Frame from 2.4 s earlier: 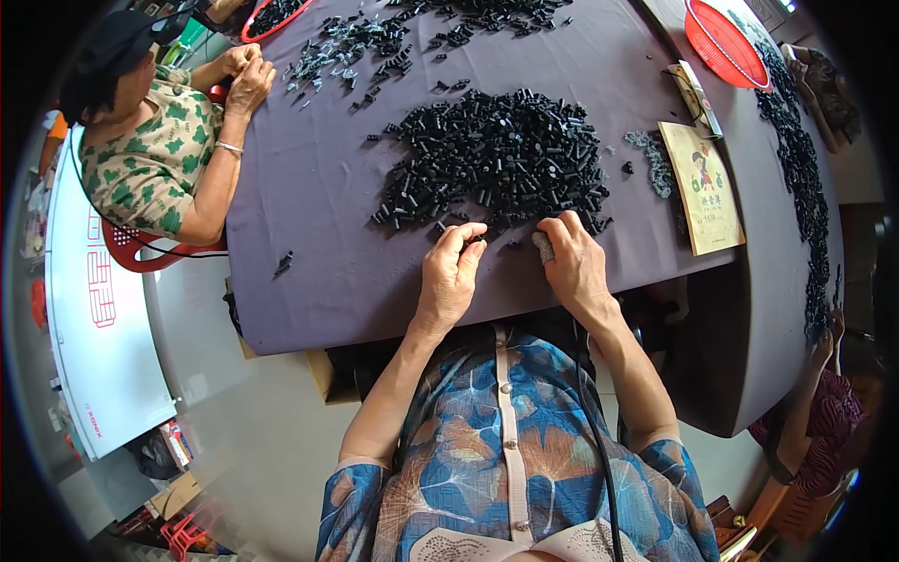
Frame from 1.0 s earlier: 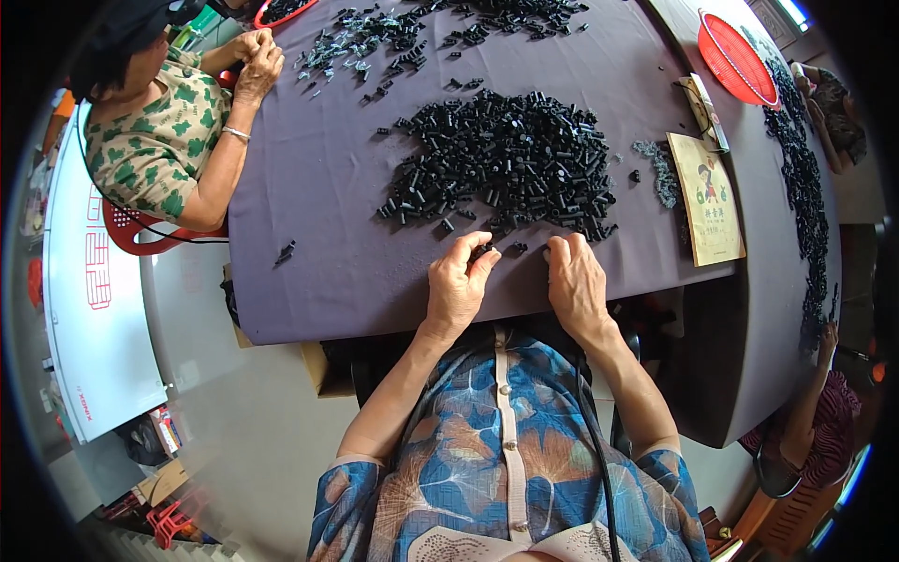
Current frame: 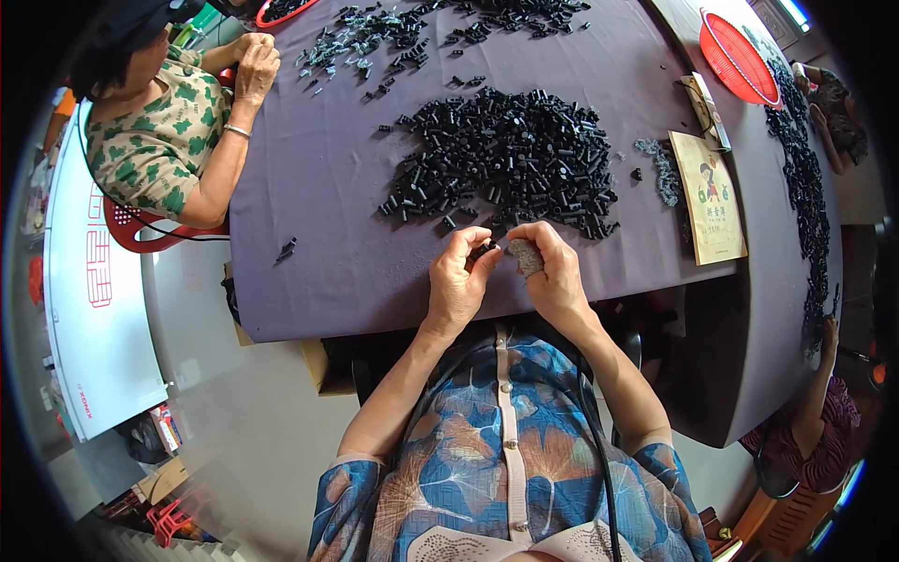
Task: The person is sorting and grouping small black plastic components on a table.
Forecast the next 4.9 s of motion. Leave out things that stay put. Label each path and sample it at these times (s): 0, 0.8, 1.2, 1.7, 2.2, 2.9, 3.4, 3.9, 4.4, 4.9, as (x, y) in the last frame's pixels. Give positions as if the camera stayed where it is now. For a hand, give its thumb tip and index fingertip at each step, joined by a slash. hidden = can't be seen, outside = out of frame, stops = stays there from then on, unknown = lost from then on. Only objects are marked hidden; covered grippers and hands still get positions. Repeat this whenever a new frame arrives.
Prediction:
left hand: (497, 249)/(487, 234) (496, 266)/(490, 258) (495, 265)/(490, 254) (497, 262)/(493, 251) (485, 251)/(483, 244) (476, 242)/(480, 236) (479, 240)/(484, 239) (484, 233)/(483, 235) stops
right hand: (529, 261)/(516, 236) (523, 270)/(507, 252) (521, 261)/(507, 251) (513, 267)/(505, 249) (519, 275)/(504, 243) (513, 239)/(506, 227) (522, 261)/(502, 237) (506, 263)/(495, 244) (499, 250)/(496, 245) (497, 258)/(495, 248)

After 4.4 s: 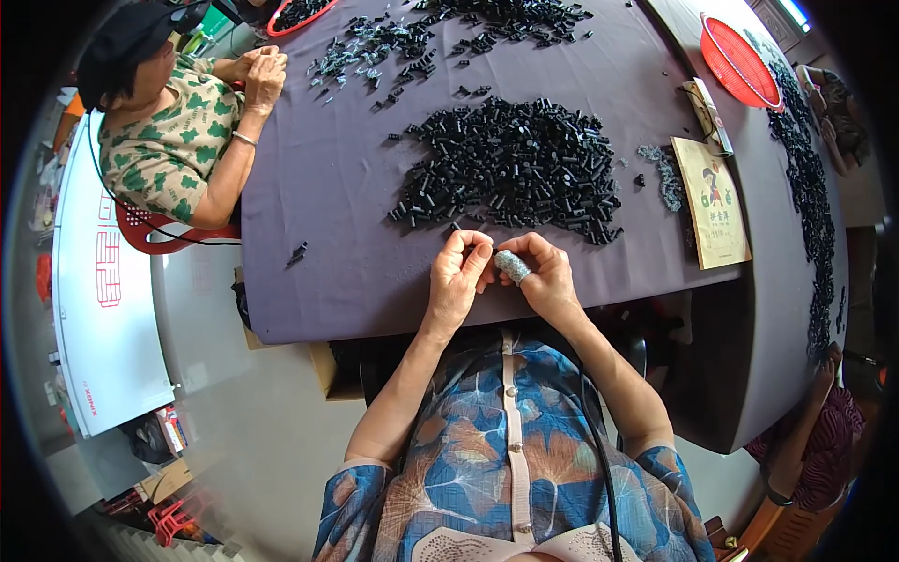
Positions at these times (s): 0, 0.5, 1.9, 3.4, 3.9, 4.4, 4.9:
right hand: (503, 257)/(500, 253) (501, 265)/(499, 256) (507, 260)/(504, 254) (501, 261)/(501, 251) (497, 265)/(503, 250) (484, 280)/(492, 248) (484, 281)/(492, 254)

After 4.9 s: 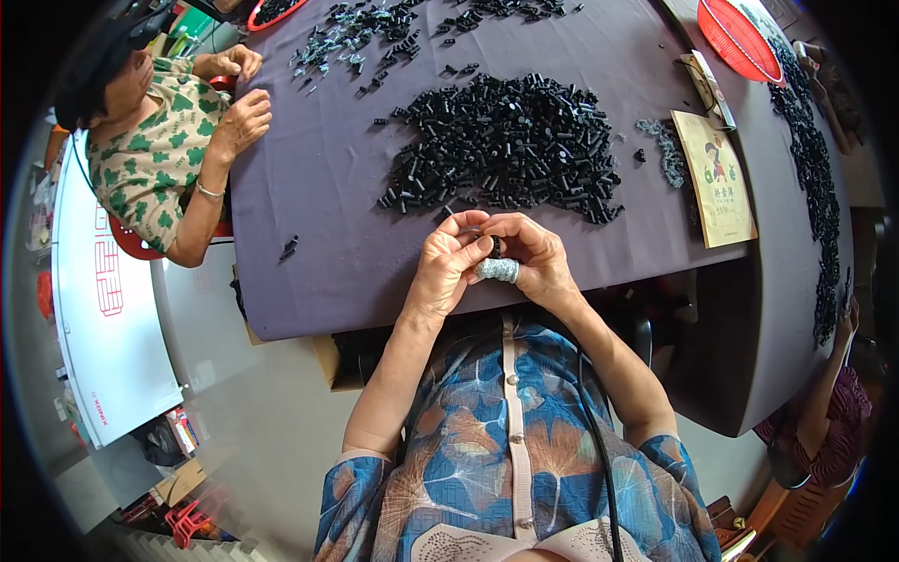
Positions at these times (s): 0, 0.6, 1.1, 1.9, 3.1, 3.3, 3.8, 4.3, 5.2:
left hand: (487, 236)/(484, 216) (488, 240)/(483, 221) (486, 242)/(481, 222) (477, 227)/(488, 216) (361, 305)/(364, 317) (313, 343)/(319, 347) (342, 346)/(338, 336) (386, 295)/(389, 292) (468, 214)/(456, 210)
right hand: (480, 266)/(487, 237) (482, 262)/(489, 239) (481, 261)/(489, 242) (482, 257)/(488, 220) (484, 264)/(477, 232) (494, 258)/(485, 230) (499, 261)/(480, 233) (492, 261)/(480, 232) (499, 269)/(488, 242)

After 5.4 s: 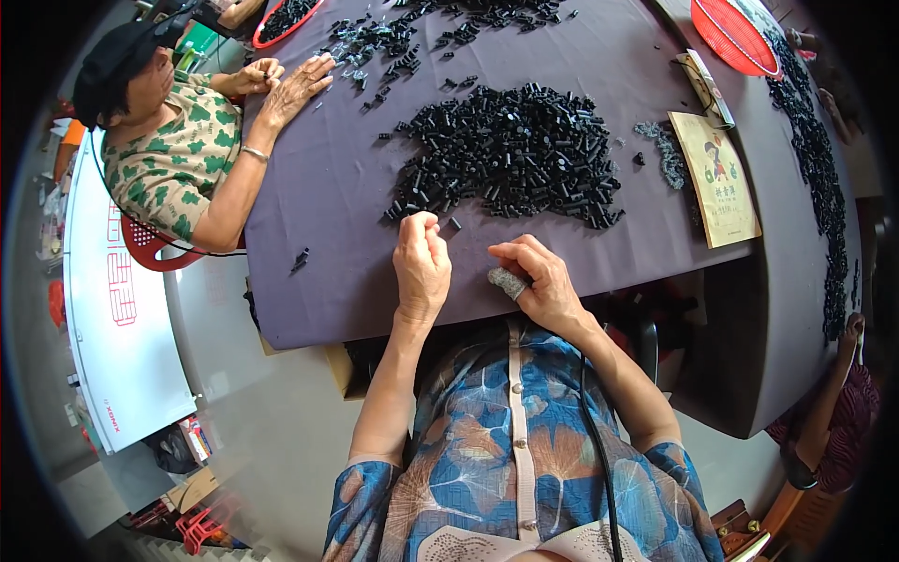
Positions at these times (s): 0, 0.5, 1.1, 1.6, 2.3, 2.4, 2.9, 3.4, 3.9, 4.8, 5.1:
small black plastic cylinder: (454, 223) hidden hidden hidden hidden hidden hidden hidden hidden (475, 211) (471, 213)
left hand: (435, 228)/(434, 221) (468, 223)/(455, 215) (493, 216)/(480, 209) (489, 215)/(478, 207) (477, 214)/(468, 198) stops
right hand: (503, 277)/(493, 252) (504, 277)/(494, 251) (512, 279)/(494, 254) (523, 231)/(514, 207) (552, 231)/(536, 209) (557, 248)/(539, 224) (570, 257)/(555, 232) (562, 173)/(582, 146) (583, 169)/(576, 147) (626, 176)/(618, 161) (620, 172)/(625, 164)

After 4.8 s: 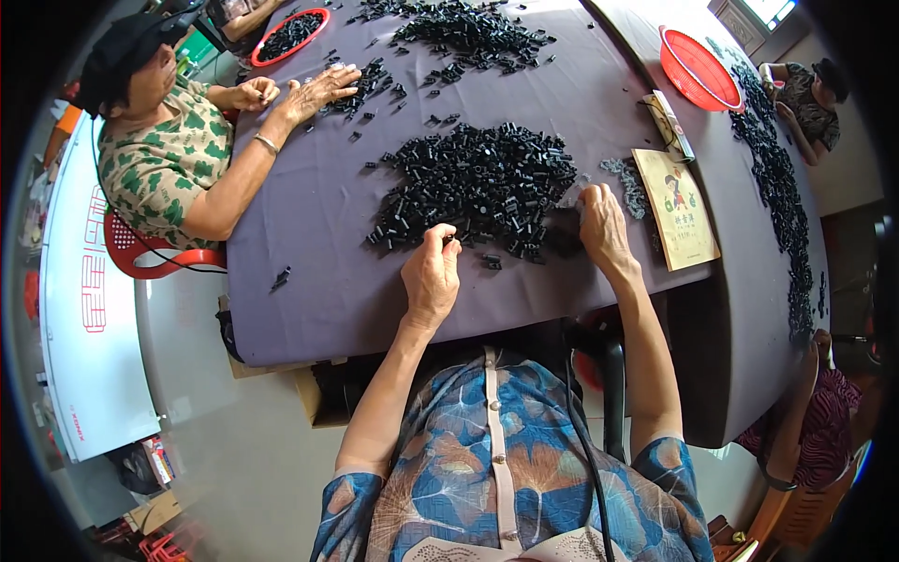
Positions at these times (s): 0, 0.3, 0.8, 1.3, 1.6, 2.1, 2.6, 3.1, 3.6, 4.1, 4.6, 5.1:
small black plastic cylinder: (452, 237) (450, 237) (458, 243) (461, 268) (466, 288) (463, 277) (462, 272) (461, 272) (460, 269) stops
left hand: (455, 242)/(450, 230) (456, 242)/(450, 230) (460, 246)/(454, 233) (462, 269)/(460, 259) (464, 287)/(466, 280) (468, 281)/(460, 271) (470, 275)/(461, 265) (468, 274)/(461, 261) (467, 272)/(459, 259) (467, 270)/(460, 258) (465, 272)/(459, 259) (459, 272)/(455, 259)
right hand: (591, 207)/(584, 194) (586, 203)/(590, 196) (493, 258)/(478, 238) (488, 269)/(475, 256) (483, 291)/(479, 279) (506, 299)/(503, 286) (523, 297)/(510, 278) (500, 281)/(498, 267) (506, 283)/(500, 262) (503, 263)/(498, 252) (492, 272)/(485, 255) (480, 260)/(467, 232)

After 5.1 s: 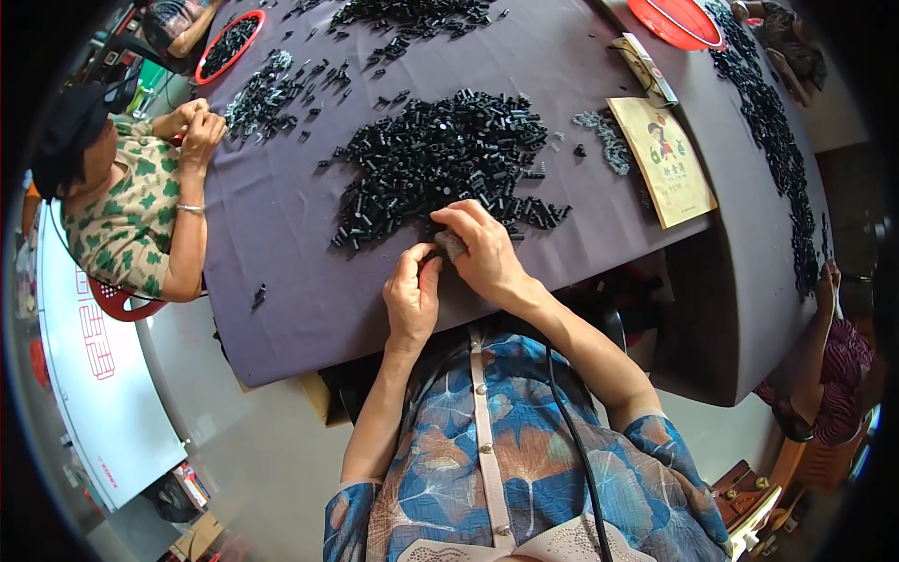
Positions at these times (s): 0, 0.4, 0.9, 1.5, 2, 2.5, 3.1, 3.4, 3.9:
small black plastic cylinder: (430, 254) (432, 257) (436, 256) (445, 255) (449, 259) (448, 254) hidden hidden hidden
left hand: (436, 259)/(430, 247) (440, 259)/(432, 249) (443, 258)/(436, 247) (448, 257)/(444, 245) (445, 261)/(449, 246) (449, 259)/(448, 246) (447, 259)/(452, 252) (442, 254)/(448, 248) (444, 257)/(433, 235)
right hand: (456, 243)/(437, 217) (551, 242)/(543, 226) (588, 224)/(579, 207) (480, 265)/(460, 244) (484, 266)/(459, 250) (474, 264)/(463, 249) (471, 268)/(458, 256) (461, 269)/(453, 258) (458, 273)/(433, 250)

